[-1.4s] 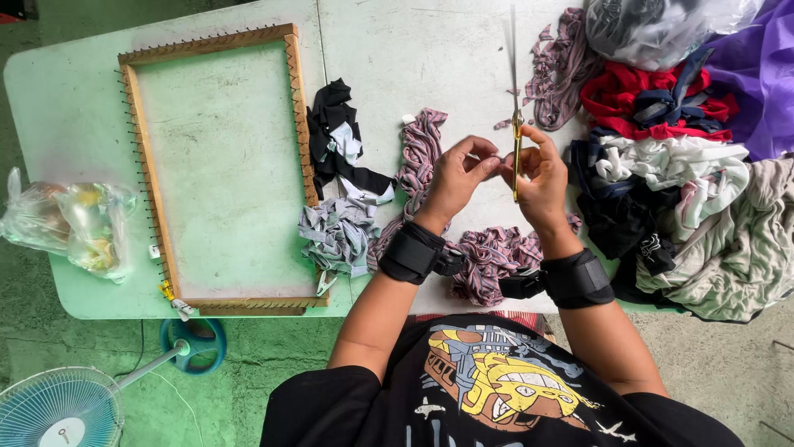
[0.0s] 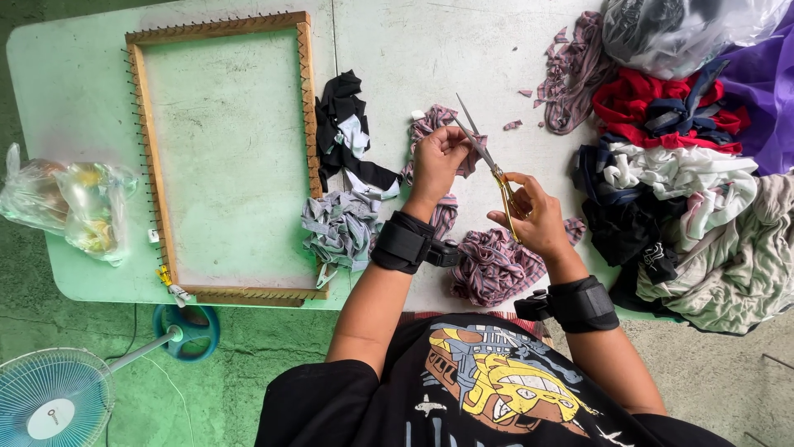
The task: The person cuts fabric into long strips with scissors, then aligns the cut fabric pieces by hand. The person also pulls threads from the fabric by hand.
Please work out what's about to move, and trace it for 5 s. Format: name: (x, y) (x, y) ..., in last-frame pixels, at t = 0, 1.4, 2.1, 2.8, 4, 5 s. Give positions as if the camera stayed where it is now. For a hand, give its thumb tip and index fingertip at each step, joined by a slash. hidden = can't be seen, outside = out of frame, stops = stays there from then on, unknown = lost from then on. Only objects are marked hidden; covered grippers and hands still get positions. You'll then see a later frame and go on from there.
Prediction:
gold-handled scissors: (496, 171) (581, 124) (582, 125) (482, 127) (518, 158) (493, 147)
pink striped fabric strip: (468, 158) (467, 175) (443, 165) (443, 190) (462, 230) (462, 230)
pink striped fabric strip: (423, 129) (423, 129) (423, 129) (423, 129) (423, 129) (410, 161)
left hand: (470, 143)/(472, 139) (399, 177)/(398, 172) (355, 148)/(350, 146) (438, 162)/(443, 145) (416, 192)/(413, 183) (419, 131)/(406, 121)
right hand: (486, 216)/(505, 178) (545, 170)/(576, 142) (544, 169)/(577, 138) (451, 181)/(485, 136) (515, 199)/(526, 167) (485, 196)/(499, 153)

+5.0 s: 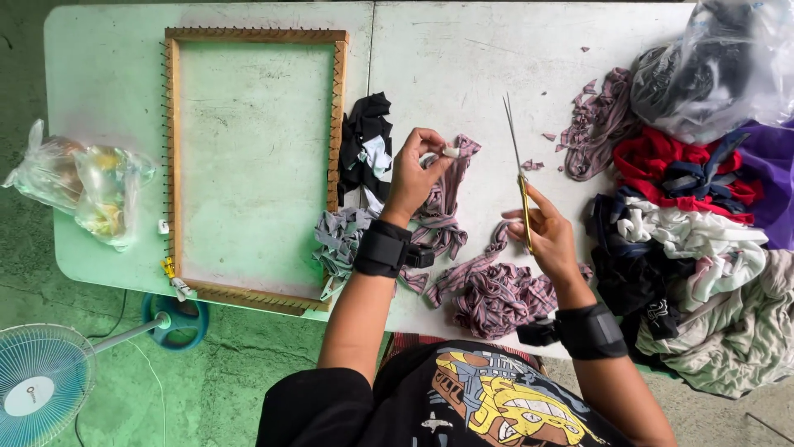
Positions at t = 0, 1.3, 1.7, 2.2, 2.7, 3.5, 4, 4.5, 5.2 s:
gold-handled scissors: (521, 179) (528, 151) (519, 157) (525, 157) (538, 151) (508, 207) (509, 204) (540, 189) (535, 157)
pink striped fabric strip: (444, 184) (469, 242) (478, 251) (498, 259) (509, 247) (490, 220) (493, 214) (516, 217) (512, 227)
left hand: (453, 155)/(441, 144) (476, 195)/(470, 195) (480, 197)/(476, 192) (501, 219)/(506, 195) (503, 203)/(500, 202) (484, 172)/(479, 166) (482, 167)/(477, 162) (502, 180)/(505, 175) (517, 215)/(515, 194)
right hand: (509, 225)/(525, 185) (505, 200)/(532, 159) (500, 207)/(522, 166) (513, 209)/(533, 167) (521, 199)/(545, 160) (503, 256)/(514, 211) (502, 250)/(514, 213) (519, 232)/(537, 196) (511, 201)/(538, 167)

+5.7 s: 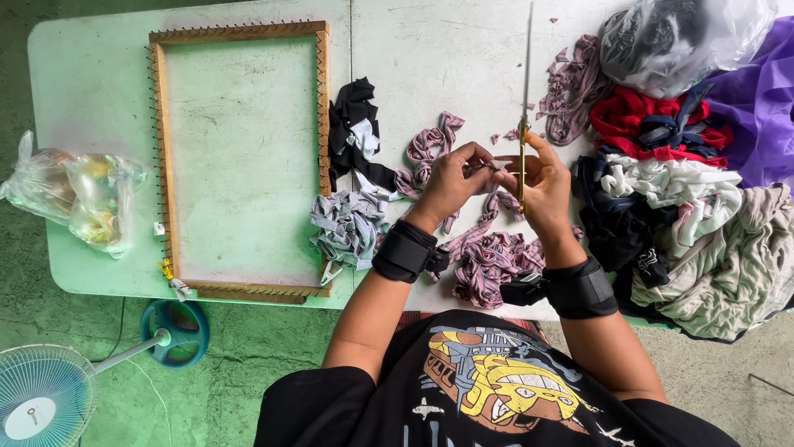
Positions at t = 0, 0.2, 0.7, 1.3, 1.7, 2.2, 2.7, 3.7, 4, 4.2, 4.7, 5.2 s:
gold-handled scissors: (524, 125) (533, 120) (528, 135) (505, 182) (506, 185) (510, 179) (522, 171) (500, 213) (502, 214) (504, 213) (505, 211) (504, 203)
pink striped fabric strip: (489, 174) (496, 179) (481, 156) (478, 163) (477, 162) (491, 168) (476, 161) (429, 182) (430, 182) (431, 182) (442, 174) (463, 179)
left hand: (491, 169)/(492, 162) (493, 174)/(492, 167) (488, 156)/(488, 151) (481, 149)/(480, 147) (478, 147)/(479, 145) (493, 156)/(494, 153) (482, 151)/(475, 141) (437, 142)/(431, 131) (439, 144)/(436, 135) (439, 145)/(434, 135) (459, 163)/(456, 146) (472, 180)/(474, 169)
right hand: (497, 175)/(521, 134) (505, 167)/(527, 130) (506, 176)/(522, 139) (501, 227)/(509, 191) (501, 227)/(511, 194) (502, 220)/(512, 192) (518, 212)/(516, 183) (515, 252)/(504, 220) (518, 254)/(506, 221) (519, 253)/(507, 221) (519, 249)/(504, 218) (514, 239)/(503, 212)

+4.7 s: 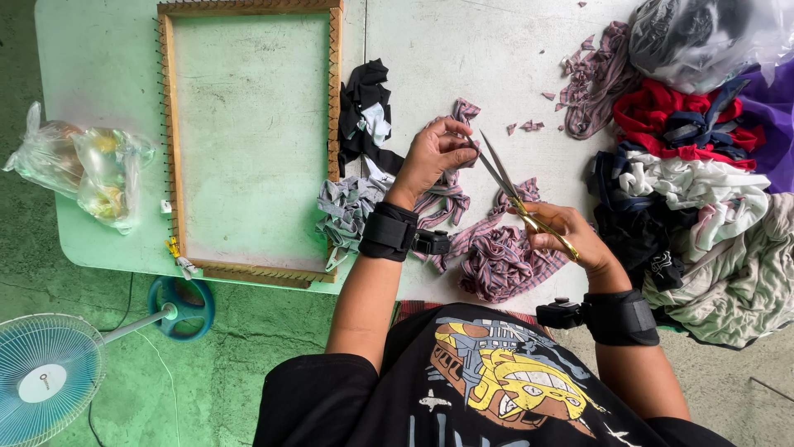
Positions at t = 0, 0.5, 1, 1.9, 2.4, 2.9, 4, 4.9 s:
gold-handled scissors: (517, 202) (517, 194) (550, 149) (754, 98) (625, 136) (517, 136) (518, 168) (553, 167)
pink striped fabric strip: (454, 163) (476, 168) (493, 164) (488, 130) (489, 164) (492, 162) (497, 184) (489, 217)
left hand: (473, 151)/(470, 133) (485, 169)/(487, 158) (500, 168)/(501, 161) (360, 131)/(357, 129) (416, 140)/(421, 145) (485, 160)/(482, 161) (480, 178)/(487, 180) (457, 151)/(441, 147)
right hand: (531, 242)/(516, 210) (526, 231)/(515, 204) (525, 195)/(540, 152) (658, 127)/(712, 105) (590, 169)/(617, 144) (504, 177)/(516, 143) (521, 214)/(520, 175) (544, 207)/(555, 175)

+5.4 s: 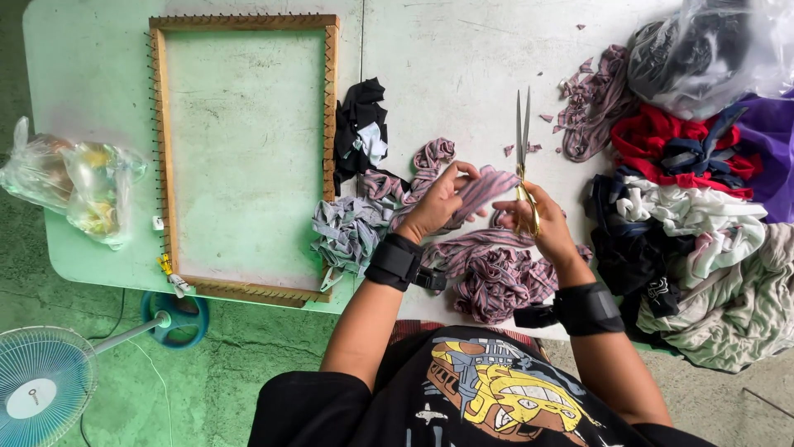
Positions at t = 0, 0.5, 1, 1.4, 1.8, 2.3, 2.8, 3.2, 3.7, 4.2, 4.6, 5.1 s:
gold-handled scissors: (521, 170) (541, 148) (520, 170) (533, 168) (527, 167) (534, 226) (528, 231) (530, 235) (534, 233) (529, 239) stops
pink striped fabric strip: (484, 189) (473, 225) (490, 240) (492, 234) (501, 238) (458, 201) (453, 201) (456, 207) (462, 207) (466, 217) (466, 210) (475, 224)
left hand: (468, 194)/(472, 175) (450, 228)/(470, 209) (483, 219)/(493, 206) (472, 223)/(484, 202) (506, 220)/(505, 211) (453, 155)/(455, 151) (445, 155)/(447, 150) (456, 162)/(459, 156) (461, 163)/(465, 160) (479, 183)/(481, 181) (469, 178)/(471, 179) (484, 204)/(488, 199)
right hand: (519, 201)/(514, 182) (513, 195)/(534, 159) (508, 219)/(507, 179) (512, 214)/(524, 176) (511, 218)/(525, 177) (545, 269)/(535, 233) (543, 272)/(532, 237) (548, 277)/(534, 241) (554, 275)/(535, 243) (556, 277)/(528, 249) (567, 280)/(528, 251) (563, 279)/(522, 250)

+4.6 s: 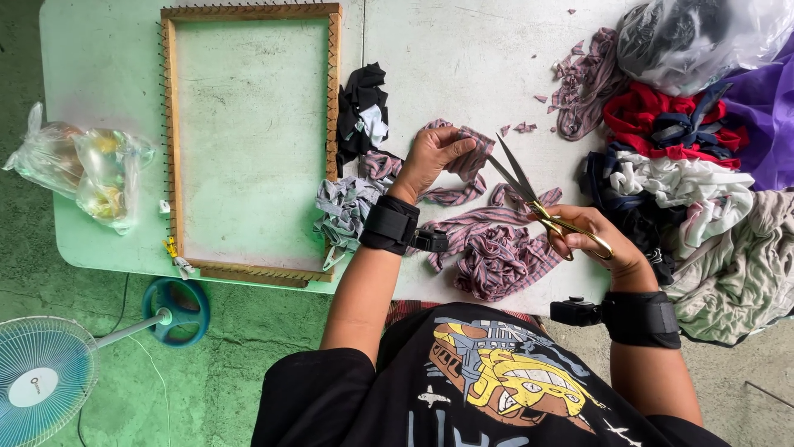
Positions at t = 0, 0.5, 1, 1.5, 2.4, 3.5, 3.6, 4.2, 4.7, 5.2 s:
gold-handled scissors: (535, 205) (529, 204) (524, 202) (522, 202) (547, 121) (561, 112) (565, 110) (557, 116) (539, 123) (549, 125)
pink striped fabric strip: (471, 158) (481, 173) (481, 172) (480, 168) (501, 166) (512, 169) (512, 169) (514, 175) stops
left hand: (473, 145)/(474, 148) (487, 172)/(491, 168) (490, 169)/(495, 160) (486, 172)/(496, 157) (503, 160)/(512, 156) (504, 168)/(519, 157) (505, 181)/(520, 157) (507, 169)/(514, 164) (521, 191)/(516, 169) (507, 177)/(513, 171)
right hand: (570, 242)/(531, 220) (566, 240)/(525, 219) (557, 237)/(520, 216) (552, 232)/(525, 216) (508, 169)/(545, 129) (522, 159)/(553, 117) (524, 159)/(554, 119) (522, 161)/(555, 125) (517, 170)/(543, 132) (525, 166)/(550, 134)

